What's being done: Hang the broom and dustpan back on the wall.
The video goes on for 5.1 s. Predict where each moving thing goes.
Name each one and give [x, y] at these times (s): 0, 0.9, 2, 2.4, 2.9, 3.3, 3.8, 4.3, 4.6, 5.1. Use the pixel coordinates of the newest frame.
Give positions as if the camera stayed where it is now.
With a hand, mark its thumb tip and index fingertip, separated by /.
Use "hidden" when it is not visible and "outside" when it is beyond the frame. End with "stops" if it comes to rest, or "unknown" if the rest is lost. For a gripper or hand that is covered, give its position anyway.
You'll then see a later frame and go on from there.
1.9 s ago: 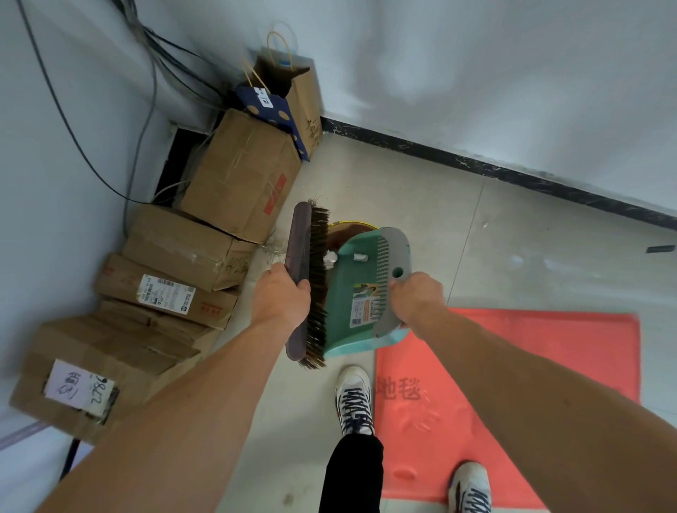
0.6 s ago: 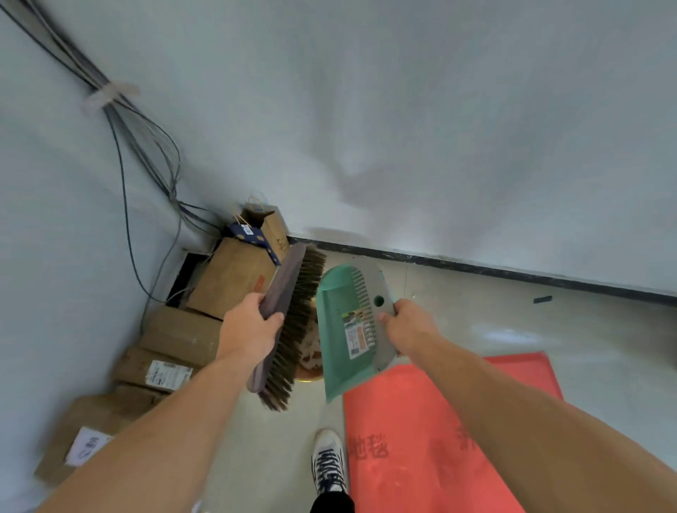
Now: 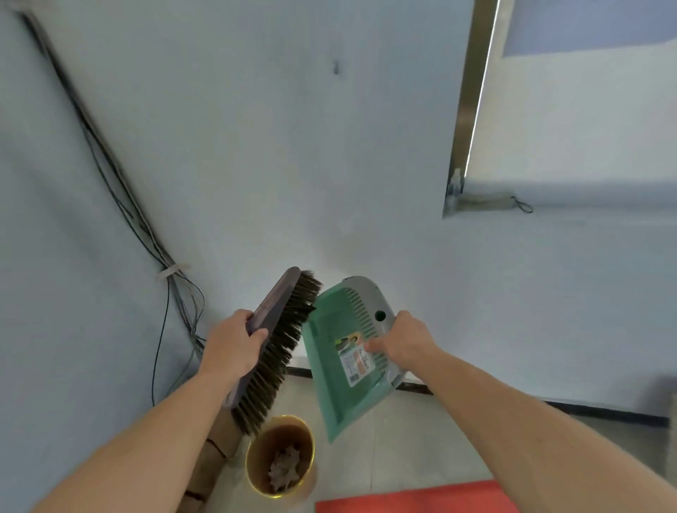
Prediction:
brown bristle broom head: [274, 347] [225, 239] [225, 131] [238, 105] [237, 71] [245, 57] [258, 29] [314, 7] [329, 17] [331, 29]
green dustpan: [351, 354] [343, 261] [328, 149] [329, 125] [339, 126] [331, 128] stops
left hand: [265, 325]/[253, 315] [212, 212]/[198, 196] [211, 108]/[200, 97] [218, 89]/[208, 76] [216, 61]/[211, 44] [223, 48]/[217, 27] [236, 17]/outside outside outside outside
right hand: [363, 344]/[387, 330] [363, 228]/[386, 181] [357, 99]/[360, 78] [353, 78]/[354, 62] [355, 78]/[355, 64] [350, 89]/[353, 66] [344, 92]/[357, 55] outside outside [382, 13]/outside

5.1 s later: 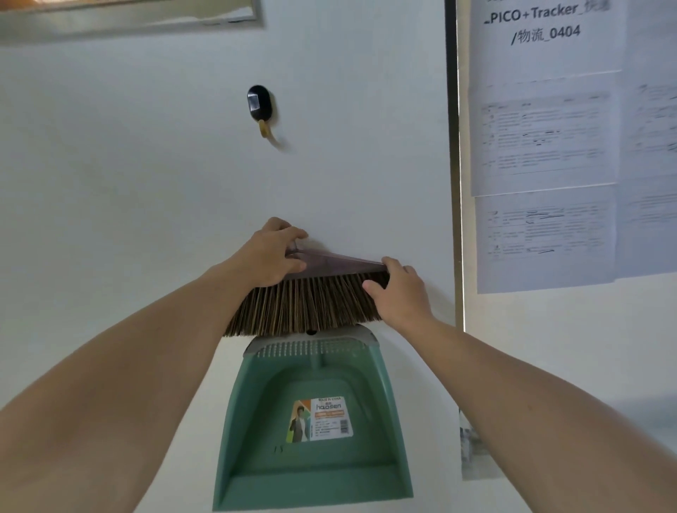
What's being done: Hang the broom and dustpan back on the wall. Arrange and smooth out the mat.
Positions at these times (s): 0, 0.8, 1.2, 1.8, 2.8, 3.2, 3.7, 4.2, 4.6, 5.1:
brown bristle broom head: [309, 290] [309, 287] [312, 286] [305, 289] [325, 359] [325, 359] hidden hidden hidden hidden
left hand: [304, 262]/[305, 233] [291, 268]/[276, 229] [291, 269]/[269, 231] [268, 287]/[235, 248] outside unknown
right hand: [367, 278]/[385, 256] [362, 275]/[383, 256] [363, 276]/[386, 257] [327, 297]/[345, 261] outside unknown

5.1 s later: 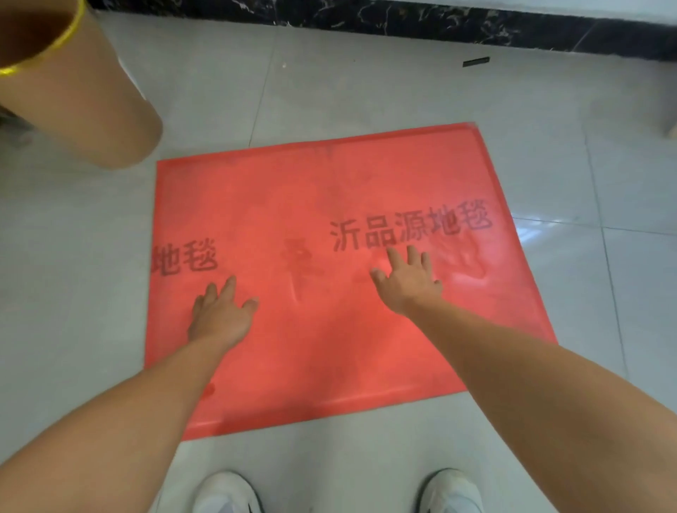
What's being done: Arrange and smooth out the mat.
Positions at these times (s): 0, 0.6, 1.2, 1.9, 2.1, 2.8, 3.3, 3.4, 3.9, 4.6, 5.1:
red floor mat: [336, 270] [345, 275] [389, 317] [395, 333] [400, 335] [405, 335] [410, 337] [411, 336] [402, 343] stops
left hand: [252, 298]/[227, 275] [304, 331]/[285, 298] [326, 370]/[314, 329] [326, 403]/[320, 359] [327, 405]/[322, 361] [305, 370]/[292, 328] [309, 379]/[297, 338] [309, 379]/[297, 336] [311, 378]/[300, 335] [304, 371]/[300, 332] [266, 275]/[252, 248]
right hand: [374, 268]/[390, 247] [384, 324]/[401, 299] [393, 337]/[415, 315] [356, 343]/[367, 316] [359, 347]/[374, 317] [342, 340]/[357, 310] [348, 350]/[363, 317] [346, 351]/[364, 318] [350, 354]/[369, 321] [352, 348]/[368, 321] [298, 274]/[310, 245]

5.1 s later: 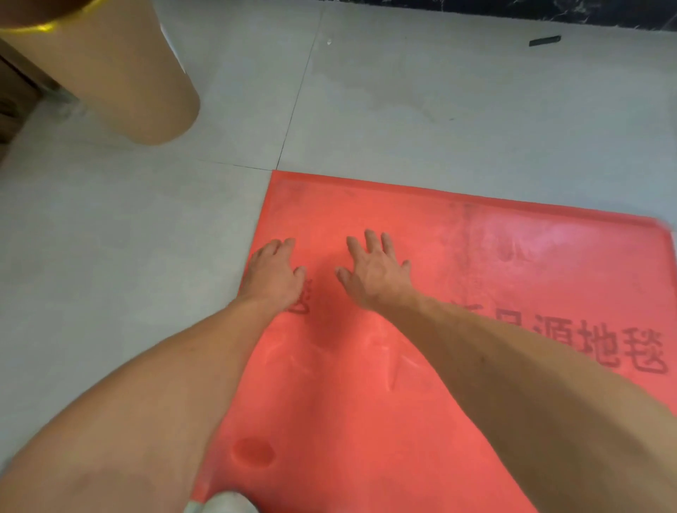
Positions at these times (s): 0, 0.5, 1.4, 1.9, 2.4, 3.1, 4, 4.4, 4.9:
left hand: [302, 265]/[288, 235] [294, 221]/[280, 194] [273, 225]/[278, 185] [280, 214]/[281, 181] [283, 215]/[288, 181] [284, 214]/[285, 185] [504, 240]/[502, 202] [569, 258]/[577, 223] [578, 270]/[585, 237]
right hand: [337, 266]/[350, 236] [298, 216]/[302, 189] [310, 218]/[298, 186] [318, 215]/[302, 192] [315, 219]/[300, 192] [319, 224]/[312, 194] [544, 243]/[562, 223] [613, 256]/[626, 239] [595, 269]/[613, 252]

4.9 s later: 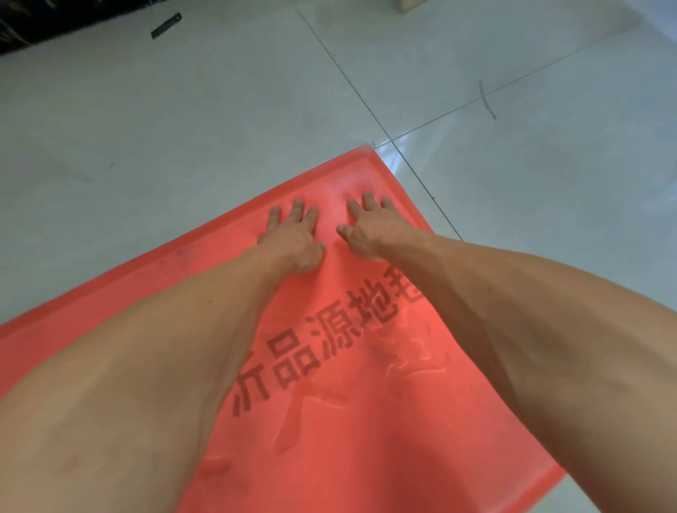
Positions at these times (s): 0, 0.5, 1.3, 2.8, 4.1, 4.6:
left hand: [321, 241]/[311, 203] [326, 246]/[318, 209] [339, 219]/[333, 184] [333, 228]/[333, 194] outside outside
right hand: [339, 226]/[349, 196] [345, 236]/[357, 206] [351, 210]/[362, 180] [377, 209]/[361, 174] outside outside

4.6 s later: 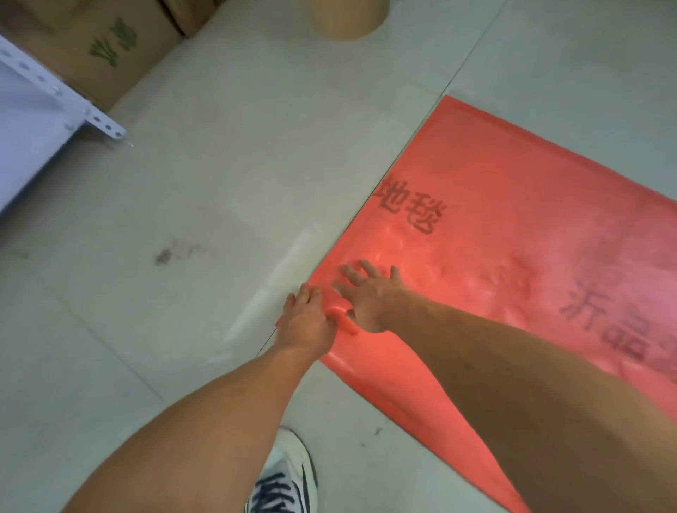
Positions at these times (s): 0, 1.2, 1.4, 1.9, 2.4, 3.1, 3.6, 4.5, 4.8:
left hand: [333, 311]/[313, 282] [315, 345]/[308, 306] [312, 347]/[305, 308] [308, 357]/[306, 310] [309, 354]/[308, 312] [308, 349]/[312, 303] [315, 348]/[312, 312] [612, 460]/[641, 411] outside
right hand: [344, 310]/[332, 279] [344, 324]/[318, 299] [344, 327]/[316, 305] [343, 337]/[317, 309] [340, 336]/[316, 310] [356, 318]/[325, 297] [361, 318]/[335, 294] [637, 499]/[653, 457] outside

